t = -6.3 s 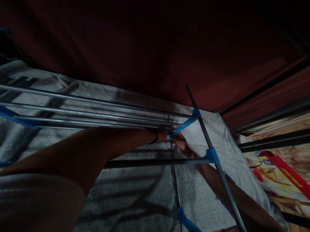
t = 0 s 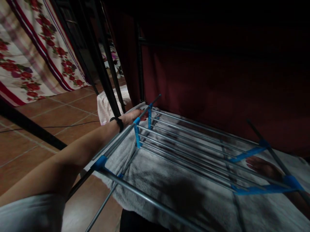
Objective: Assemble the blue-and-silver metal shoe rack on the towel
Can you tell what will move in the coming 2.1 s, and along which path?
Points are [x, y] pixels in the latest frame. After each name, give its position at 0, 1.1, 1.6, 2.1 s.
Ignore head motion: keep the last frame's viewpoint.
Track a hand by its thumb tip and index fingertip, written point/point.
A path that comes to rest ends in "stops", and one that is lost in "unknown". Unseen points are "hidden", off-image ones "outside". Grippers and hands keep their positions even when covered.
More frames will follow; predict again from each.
left hand: [151, 113]/[148, 115] [152, 104]/[152, 107] [154, 106]/[155, 106] [155, 111]/[156, 108]

